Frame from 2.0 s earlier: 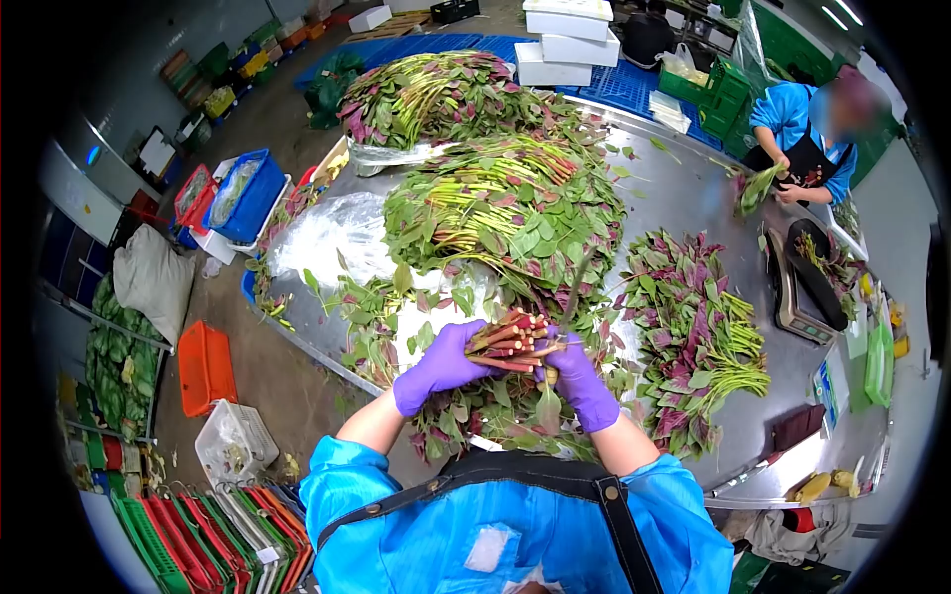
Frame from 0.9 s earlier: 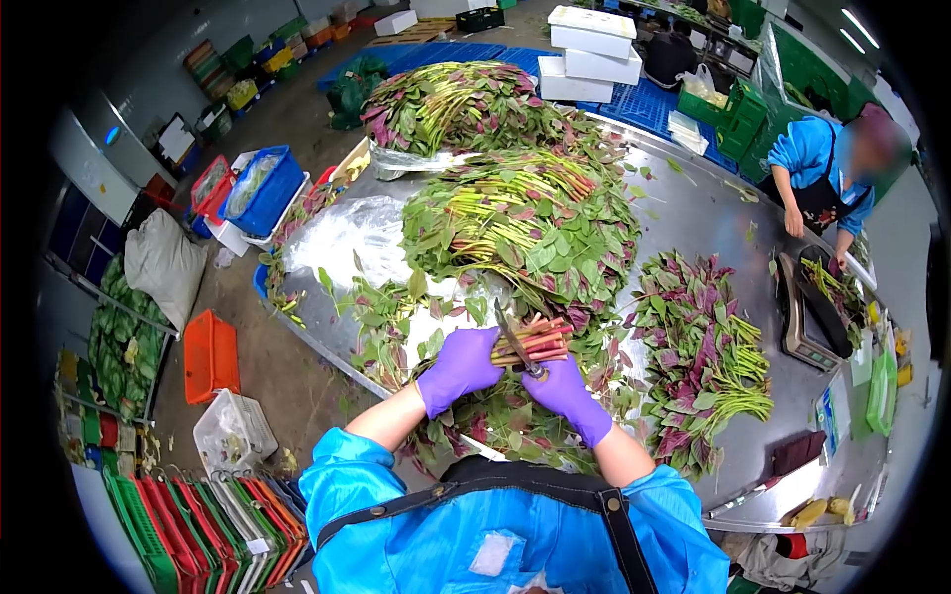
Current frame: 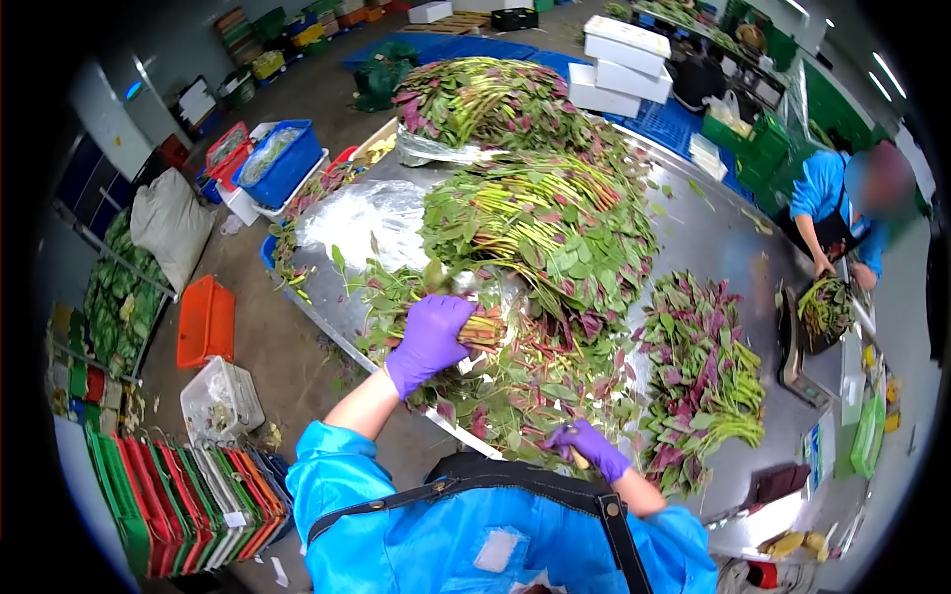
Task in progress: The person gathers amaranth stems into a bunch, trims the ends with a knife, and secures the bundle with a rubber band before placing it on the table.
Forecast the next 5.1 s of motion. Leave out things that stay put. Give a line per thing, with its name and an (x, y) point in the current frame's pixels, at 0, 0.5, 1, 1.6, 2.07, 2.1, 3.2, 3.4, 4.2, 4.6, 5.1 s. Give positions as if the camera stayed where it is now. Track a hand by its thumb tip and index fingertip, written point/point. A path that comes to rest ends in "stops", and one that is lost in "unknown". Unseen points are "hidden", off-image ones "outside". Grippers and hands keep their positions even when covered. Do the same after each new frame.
bunch of amaranth stems: (438, 319) (464, 377) (518, 370) (532, 422) (464, 389) (464, 391) (455, 408) (447, 403) (534, 361) (507, 396) (499, 402)
knife with pale handle: (572, 443) (583, 410) stops
left hand: (473, 336)/(477, 312) (530, 429)/(540, 403) (429, 344)/(429, 275) (504, 484)/(534, 458) (449, 421)/(466, 424) (451, 420)/(469, 426) (423, 422)/(436, 402) (412, 407)/(438, 395) (431, 338)/(412, 293) (506, 439)/(518, 421) (488, 444)/(505, 437)
right hand: (555, 441)/(549, 445) (519, 439)/(525, 401) (569, 411)/(564, 383) (604, 408)/(591, 388) (583, 368)/(582, 345) (579, 373)/(577, 352) (551, 423)/(546, 405) (579, 409)/(572, 376) (534, 444)/(514, 412) (534, 453)/(523, 438) (533, 442)/(519, 438)

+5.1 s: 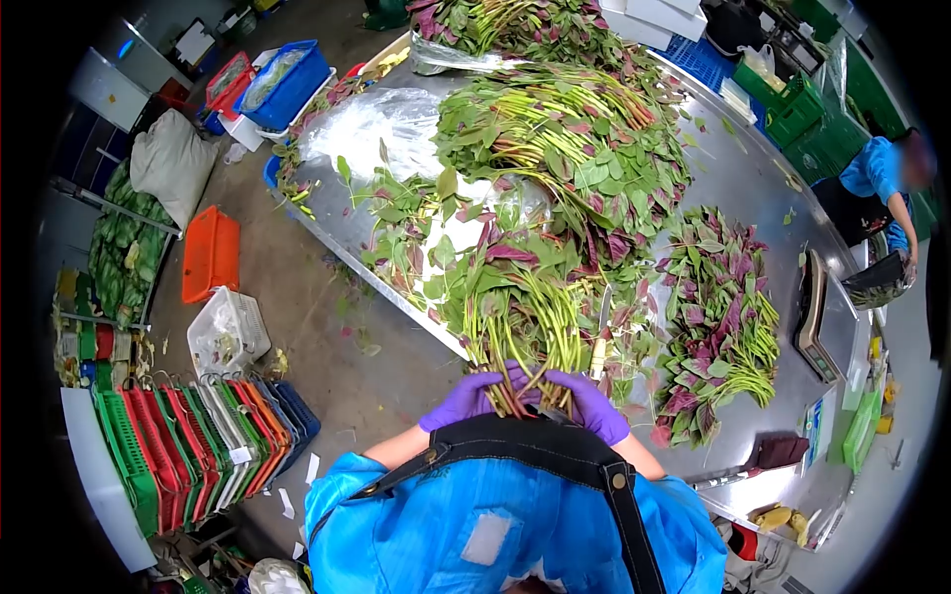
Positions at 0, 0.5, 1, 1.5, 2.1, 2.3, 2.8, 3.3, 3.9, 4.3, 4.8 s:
bunch of amaranth stems: (517, 324) (527, 252) (518, 282) (518, 279) (509, 302) (511, 300) (527, 297) (508, 295) (511, 294) stops
left hand: (502, 372)/(522, 364) (441, 313)/(447, 312) (500, 342)/(514, 340) (418, 316)/(434, 314) (510, 364)/(518, 366) (518, 360)/(530, 360) (542, 363)/(556, 359) (549, 369)/(556, 370) (548, 364)/(550, 360) (541, 361)/(545, 359) (545, 373)/(547, 368)
right hand: (552, 372)/(537, 366) (625, 332)/(621, 314) (512, 359)/(503, 346) (600, 365)/(593, 348) (507, 383)/(505, 373) (507, 385)/(507, 368) (544, 374)/(556, 355) (528, 303)/(542, 289) (556, 294)/(557, 285) (564, 377)/(565, 379) (542, 357)/(540, 348)

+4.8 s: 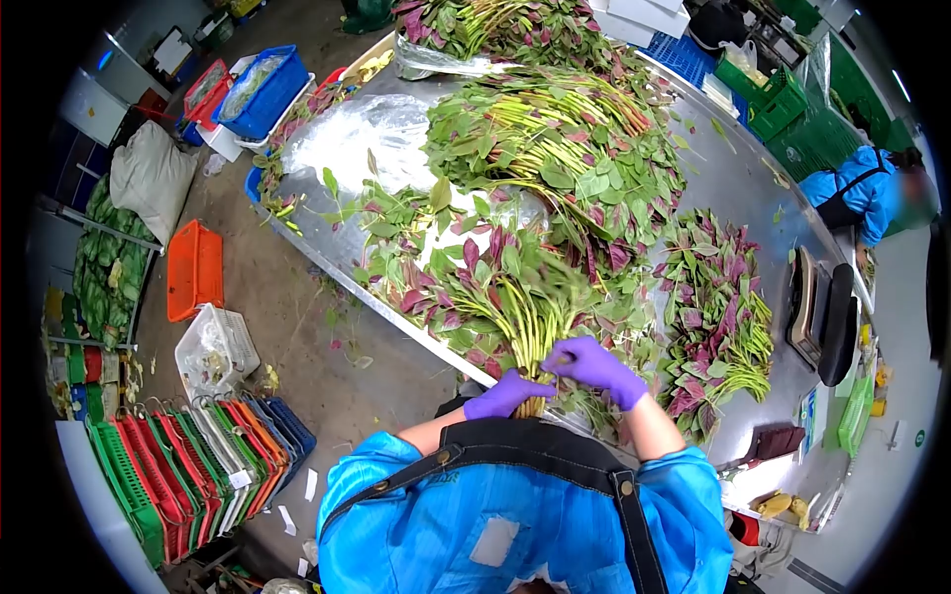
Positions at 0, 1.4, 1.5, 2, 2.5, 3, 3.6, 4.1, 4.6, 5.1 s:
bunch of amaranth stems: (520, 312) (502, 309) (507, 308) (529, 312) (559, 282) (696, 240) (724, 206) stops
bunch of amaranth stems: hidden hidden hidden hidden hidden hidden hidden hidden (576, 85) (563, 55)
left hand: (554, 388)/(554, 383) (554, 389)/(552, 386) (550, 389)/(551, 383) (522, 354)/(549, 357) (616, 359)/(617, 348) (756, 312)/(742, 286) (671, 326)/(672, 323) (600, 267)/(607, 250) (518, 225)/(533, 220) (560, 92)/(583, 97)
right hand: (551, 372)/(547, 364) (519, 329)/(516, 324) (538, 363)/(537, 356) (527, 389)/(528, 368) (585, 398)/(635, 332) (733, 291)/(742, 269) (754, 257)/(762, 243) (637, 176)/(633, 143) (624, 114)/(629, 93) (612, 76)/(615, 51)

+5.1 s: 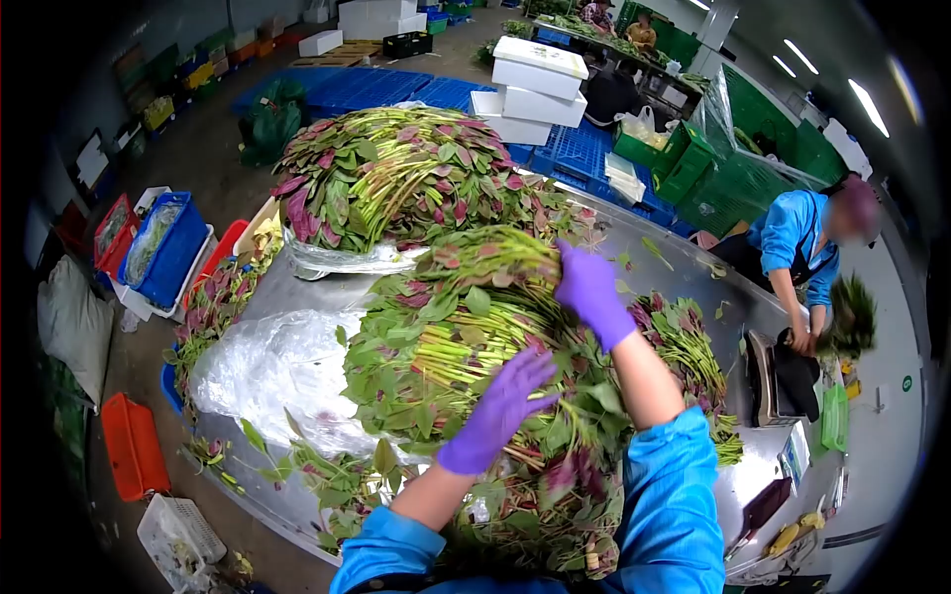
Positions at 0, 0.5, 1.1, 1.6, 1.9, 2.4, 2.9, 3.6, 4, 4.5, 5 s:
bunch of amaranth stems: (493, 260) (483, 333) (438, 362) (388, 421) (358, 475) (386, 512) (355, 499) (450, 551) (509, 565) (514, 579) (511, 557)
left hand: (517, 377)/(538, 352) (490, 347)/(498, 327) (442, 381)/(446, 350) (433, 443)/(426, 414) (375, 497)/(367, 456) (426, 528)/(433, 518) (404, 533)/(408, 525) (497, 569)/(496, 552) (547, 590)/(544, 577) outside/(576, 578) (550, 558)/(542, 534)
right hand: (559, 283)/(559, 242) (564, 308)/(562, 295) (509, 321)/(497, 306) (462, 449)/(460, 423) (542, 386)/(530, 370) (417, 508)/(386, 502) (516, 333)/(530, 333) (500, 581)/(494, 545) outside/(525, 584) (582, 585)/(570, 576) (594, 575)/(598, 557)

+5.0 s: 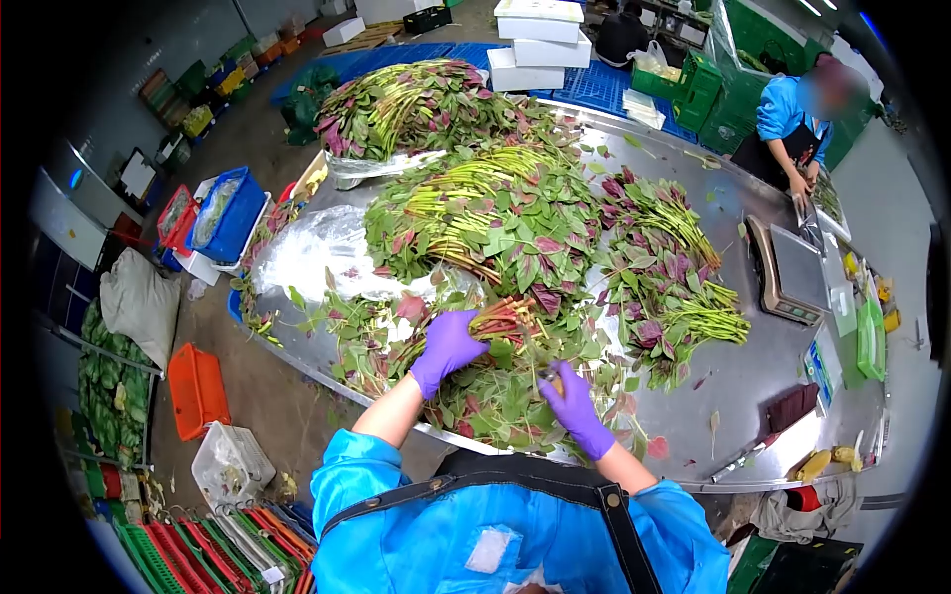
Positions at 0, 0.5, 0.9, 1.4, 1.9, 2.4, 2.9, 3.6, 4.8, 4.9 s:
knife with pale handle: (551, 374) (512, 355) (536, 372) (529, 348) stops
bunch of amaranth stems: (453, 339) (450, 359) (431, 353) (476, 389) (470, 298) (463, 295) (460, 291) (503, 427) (442, 375) (445, 375)
left hand: (489, 347)/(483, 321) (480, 361)/(471, 338) (464, 348)/(460, 332) (514, 417)/(523, 389) (417, 416)/(379, 394) (385, 381)/(356, 355) (362, 333)/(343, 295) (493, 472)/(514, 444) (433, 420)/(426, 382) (436, 423)/(431, 379)
right hand: (539, 385)/(549, 373) (513, 379)/(520, 370) (531, 384)/(540, 369) (527, 431)/(524, 415) (533, 346)/(532, 329) (512, 342)/(512, 321) (516, 362)/(512, 333) (579, 409)/(562, 402) (495, 370)/(524, 301) (487, 369)/(518, 299)

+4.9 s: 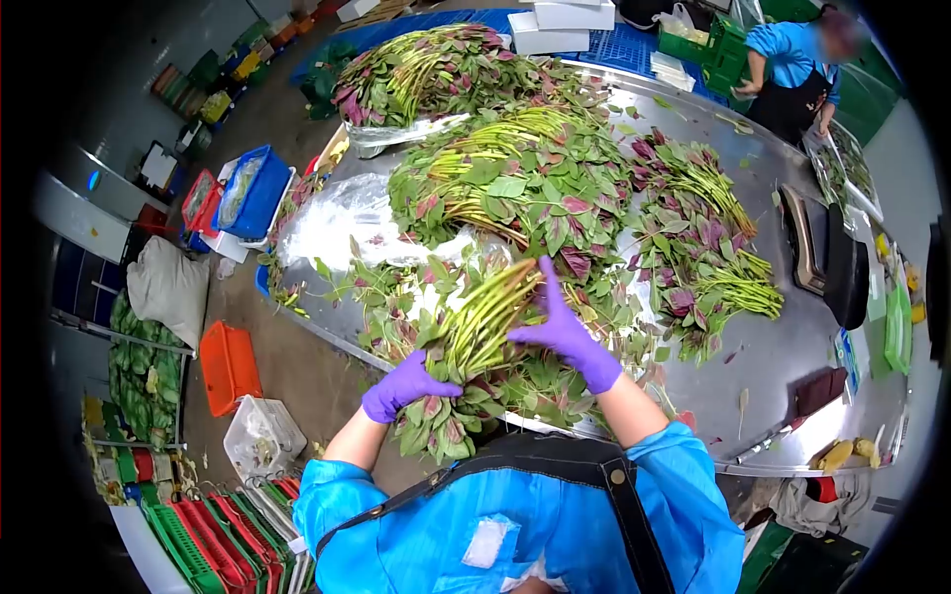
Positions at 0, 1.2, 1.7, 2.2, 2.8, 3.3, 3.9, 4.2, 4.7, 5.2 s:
bunch of amaranth stems: (468, 342) (475, 364) (477, 385) (482, 372) (494, 380) (496, 374) (481, 365) (486, 362) (488, 356) (476, 355)
left hand: (459, 392)/(455, 346) (466, 403)/(467, 366) (455, 415)/(468, 382) (461, 413)/(474, 367) (463, 428)/(475, 382) (478, 422)/(494, 379) (458, 404)/(469, 377) (470, 401)/(480, 384) (475, 395)/(485, 380) (455, 405)/(465, 364)
right hand: (512, 336)/(545, 263) (572, 322)/(574, 286) (601, 357)/(591, 348) (592, 330)/(576, 297) (574, 346)/(541, 297) (545, 344)/(569, 283) (593, 314)/(602, 282) (541, 325)/(553, 291) (512, 378)/(506, 355) (549, 341)/(552, 325)

